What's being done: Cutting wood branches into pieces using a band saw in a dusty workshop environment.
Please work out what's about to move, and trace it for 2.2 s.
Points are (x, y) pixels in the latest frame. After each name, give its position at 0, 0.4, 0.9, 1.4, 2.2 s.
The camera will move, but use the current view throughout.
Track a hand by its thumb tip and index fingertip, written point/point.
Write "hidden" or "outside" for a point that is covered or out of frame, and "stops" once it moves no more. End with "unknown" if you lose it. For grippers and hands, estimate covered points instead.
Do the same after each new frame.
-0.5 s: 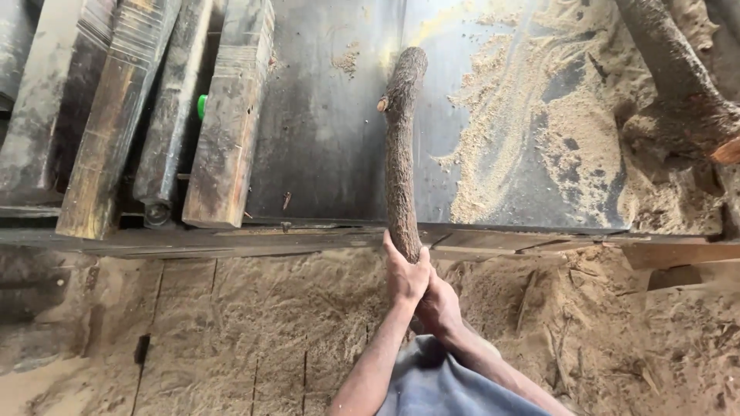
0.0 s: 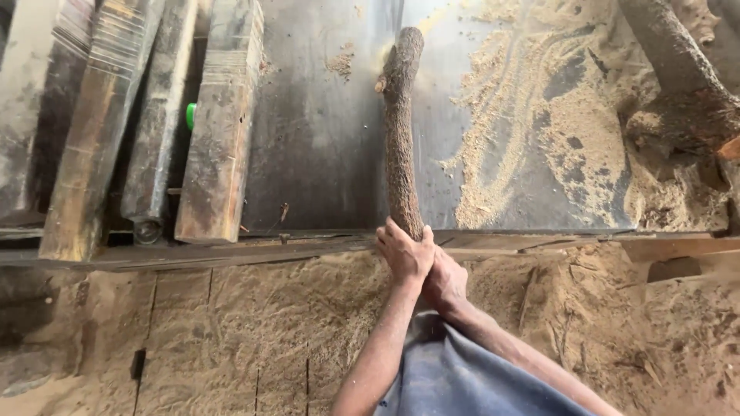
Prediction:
curved bark-covered branch: (400, 153) (402, 130) (393, 108) (386, 120) (404, 124)
left hand: (426, 227)/(386, 216) (428, 202)/(390, 194) (423, 186)/(382, 179) (437, 218)/(408, 206) (441, 205)/(429, 198)
right hand: (415, 265)/(419, 247) (421, 240)/(428, 226) (412, 218)/(422, 207) (424, 220)/(425, 212) (417, 200)/(424, 202)

